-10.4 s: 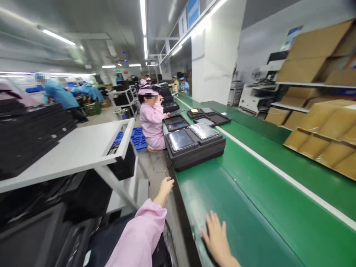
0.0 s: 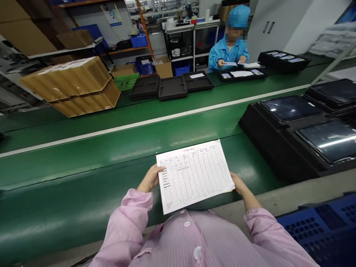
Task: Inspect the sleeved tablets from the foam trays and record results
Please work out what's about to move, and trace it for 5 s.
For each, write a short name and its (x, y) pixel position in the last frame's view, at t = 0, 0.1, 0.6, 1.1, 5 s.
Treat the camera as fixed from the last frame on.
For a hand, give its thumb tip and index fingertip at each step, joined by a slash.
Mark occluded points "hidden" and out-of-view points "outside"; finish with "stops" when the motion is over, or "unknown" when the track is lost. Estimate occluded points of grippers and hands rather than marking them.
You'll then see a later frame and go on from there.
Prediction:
yellow sticker sheet: hidden (223, 178) (222, 164) (226, 176) hidden
left hand: (167, 168)/(169, 165) (175, 169)/(174, 167) (174, 171)/(173, 164) (146, 196)/(144, 195) unknown
right hand: (222, 175)/(222, 176) (223, 172)/(221, 174) (222, 171)/(222, 165) (223, 165)/(225, 160) (64, 225)/(68, 212)

